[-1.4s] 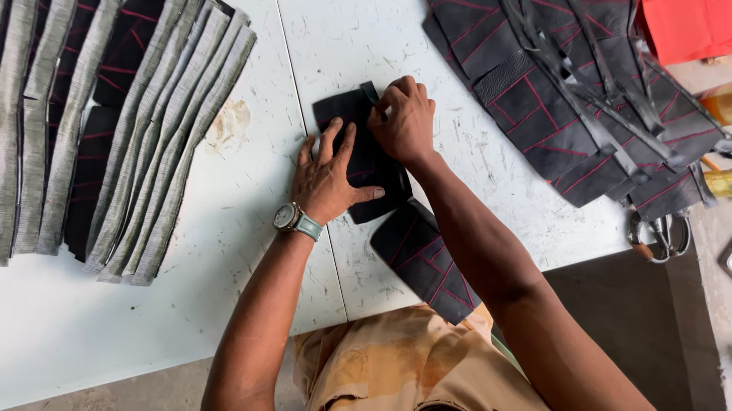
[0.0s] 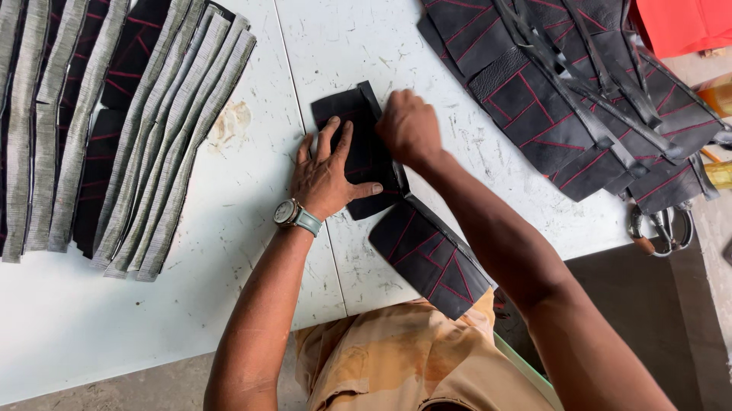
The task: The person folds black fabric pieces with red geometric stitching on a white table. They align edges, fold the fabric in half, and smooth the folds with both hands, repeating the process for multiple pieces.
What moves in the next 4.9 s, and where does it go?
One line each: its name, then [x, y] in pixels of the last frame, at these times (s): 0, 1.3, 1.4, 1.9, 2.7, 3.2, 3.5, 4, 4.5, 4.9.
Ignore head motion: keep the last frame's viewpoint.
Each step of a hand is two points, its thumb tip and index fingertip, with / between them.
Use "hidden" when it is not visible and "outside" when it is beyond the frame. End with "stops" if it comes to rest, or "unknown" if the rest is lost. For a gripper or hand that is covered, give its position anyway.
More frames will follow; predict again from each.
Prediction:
black fabric piece with red stitching: [391, 205] [389, 208] [387, 207] [384, 206] [382, 206] [387, 203] [386, 202] [378, 208] [374, 205] [371, 205]
left hand: [383, 190]/[349, 121] [382, 190]/[348, 123] [381, 190]/[347, 121] [381, 189]/[346, 121] [379, 188]/[344, 120] [377, 186]/[343, 118] [378, 184]/[344, 116] [352, 110]/[340, 76] [367, 113]/[358, 113] [360, 106]/[356, 109]
right hand: [389, 114]/[398, 113] [413, 151]/[431, 151] [392, 180]/[414, 172] [398, 170]/[405, 165] [394, 180]/[403, 178] [415, 134]/[424, 138] [425, 149]/[436, 111] [394, 233]/[392, 193] stops

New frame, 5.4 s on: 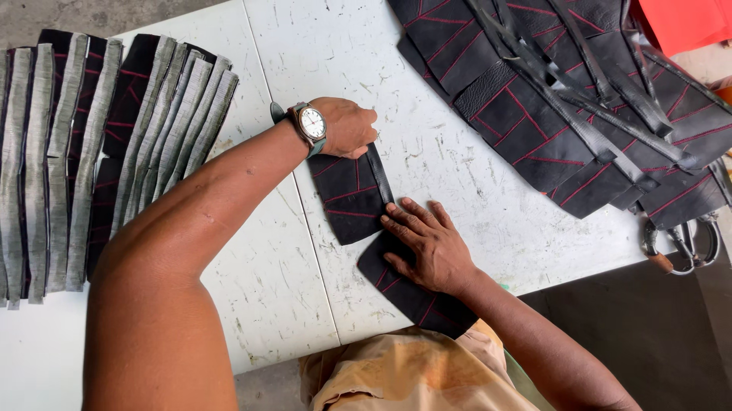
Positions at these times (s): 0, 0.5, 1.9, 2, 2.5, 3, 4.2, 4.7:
black fabric piece with red stitching: [369, 232] [369, 233] [375, 225] [374, 226] [384, 234] [389, 247] [389, 264] [386, 278]
left hand: [357, 147]/[350, 140] [358, 151]/[351, 119] [363, 188]/[335, 125] [363, 188]/[335, 125] [338, 147]/[316, 134] [344, 194]/[349, 172] [321, 224]/[323, 202] [300, 204]/[336, 181]
right hand: [389, 258]/[385, 216] [385, 245]/[384, 208] [361, 141]/[366, 114] [362, 114]/[364, 92] [378, 180]/[393, 141] [408, 180]/[422, 156] [403, 225]/[435, 139] [412, 176]/[372, 183]

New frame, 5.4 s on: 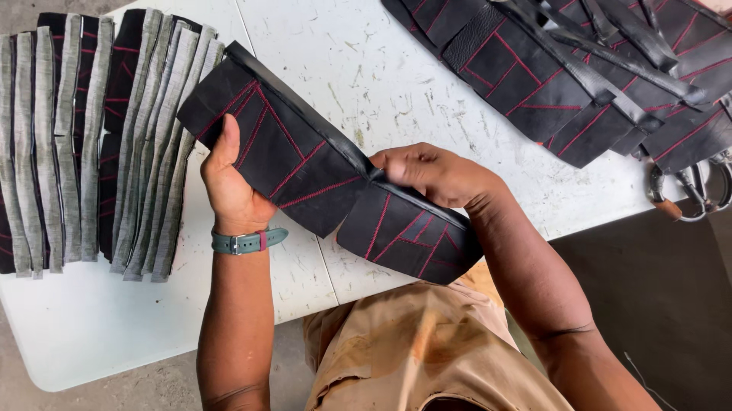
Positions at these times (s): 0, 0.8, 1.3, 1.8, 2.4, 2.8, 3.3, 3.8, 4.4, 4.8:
black fabric piece with red stitching: [352, 200] [334, 169] [362, 157] [371, 166] [337, 176] [337, 176] [351, 168] [352, 167] [347, 180] [336, 130]
left hand: [224, 120]/[251, 95] [237, 100]/[297, 78] [352, 158]/[364, 142] [362, 160]/[374, 149] [342, 197]/[323, 181] [357, 193]/[352, 199] [358, 180]/[350, 191] [347, 166]/[350, 184] [355, 194]/[342, 163] [366, 164]/[335, 108]
right hand: [389, 164]/[364, 169] [388, 171]/[376, 157] [395, 156]/[395, 145] [405, 148]/[401, 145] [390, 201]/[390, 176] [381, 216]/[370, 203] [382, 220]/[372, 205] [388, 216]/[366, 180] [395, 201]/[407, 202] [416, 249]/[411, 216]

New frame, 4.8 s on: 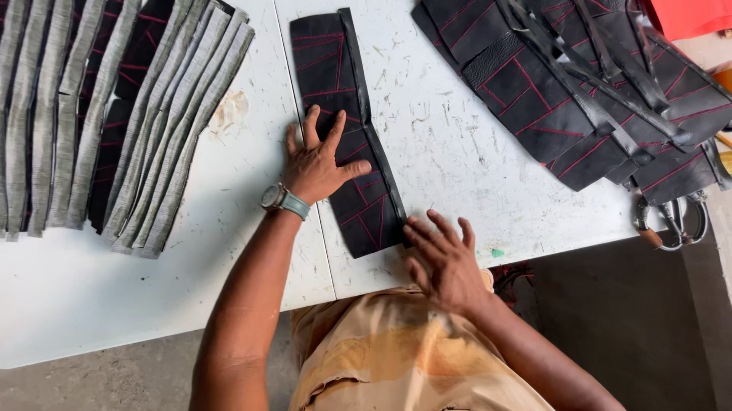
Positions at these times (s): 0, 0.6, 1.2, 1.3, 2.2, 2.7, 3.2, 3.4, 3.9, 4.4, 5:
black fabric piece with red stitching: [347, 134] [348, 138] [355, 149] [353, 138] [368, 151] [437, 123] [470, 71] stops
black fabric piece with red stitching and gray edging: [194, 139] [194, 139] [194, 139] [194, 139] [194, 139] [199, 150] [277, 134] [330, 158] [329, 208] [326, 207] [336, 202]
left hand: [368, 171]/[342, 111] [369, 197]/[335, 111] [374, 195]/[344, 119] [373, 194]/[341, 118] [384, 173]/[343, 126] [234, 122]/[221, 107] [312, 133]/[306, 134] [337, 111]/[331, 116] [319, 189]/[314, 177] [417, 170]/[417, 152] [425, 147]/[417, 147]
right hand: [411, 260]/[409, 227] [388, 236]/[389, 195] [341, 102]/[348, 66] [330, 71]/[336, 33] [393, 154]/[411, 122] [454, 115]/[463, 90] [385, 190]/[390, 141] [334, 209]/[356, 145] [413, 185]/[400, 144] [425, 203]/[428, 175] [422, 198]/[425, 173]

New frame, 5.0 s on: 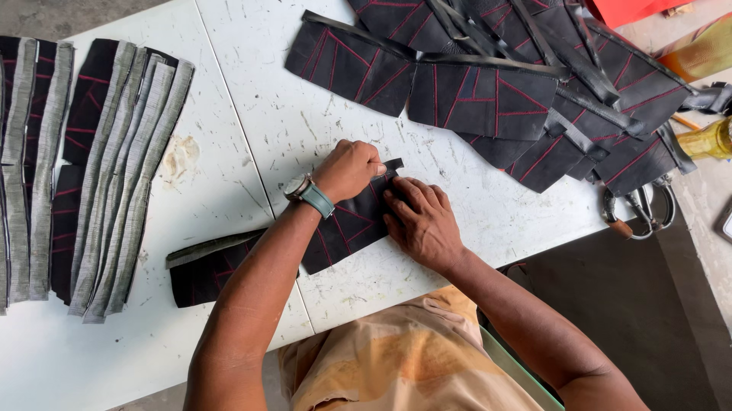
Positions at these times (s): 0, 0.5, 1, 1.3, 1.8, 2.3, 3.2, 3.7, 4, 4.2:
black fabric piece with red stitching and gray edging: [295, 237] [298, 238] [308, 249] [301, 248] [304, 249] [309, 255] [304, 254] [304, 255] [317, 248] [316, 245]
left hand: [385, 167]/[378, 167] [381, 165]/[373, 168] [369, 183]/[360, 181] [362, 176]/[354, 178] [375, 174]/[368, 173] [366, 177]/[358, 178] [351, 185]/[345, 186] [353, 188]/[345, 189] [364, 178]/[353, 180] [355, 188]/[342, 188]
right hand: [388, 218]/[387, 193] [391, 219]/[389, 196] [393, 220]/[382, 189] [393, 222]/[381, 191] [393, 221]/[381, 192] [395, 229]/[384, 202] [375, 224]/[370, 195] [375, 220]/[363, 190] [388, 212]/[391, 179] [377, 224]/[369, 197]

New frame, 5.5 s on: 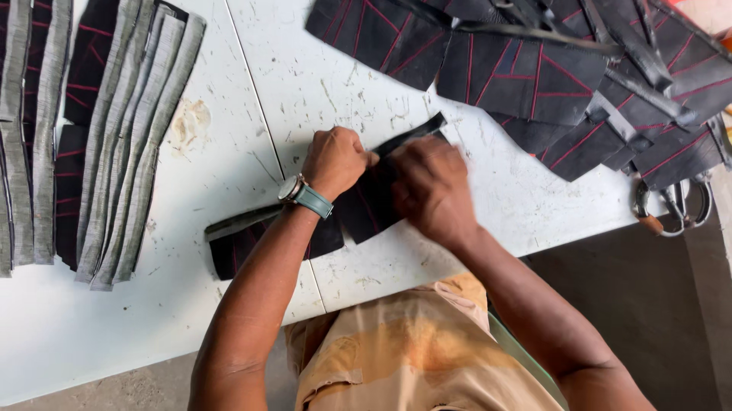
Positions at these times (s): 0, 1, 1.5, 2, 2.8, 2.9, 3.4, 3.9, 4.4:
black fabric piece with red stitching and gray edging: [337, 212] [341, 197] [338, 200] [334, 205] [334, 200] [337, 199] [368, 196] stops
left hand: [373, 155]/[356, 158] [360, 150]/[350, 153] [346, 167]/[335, 168] [326, 181]/[316, 169] [329, 178]/[312, 155] [331, 179]/[314, 157] [353, 163]/[341, 142] [351, 172]/[331, 162] [353, 192]/[339, 167]
right hand: [400, 185]/[400, 149] [376, 182]/[368, 148] [377, 197]/[363, 171] [362, 201]/[348, 172] [426, 165]/[417, 131] [437, 159]/[431, 125] [377, 215]/[373, 179] [373, 222]/[367, 189] [372, 215]/[360, 191]

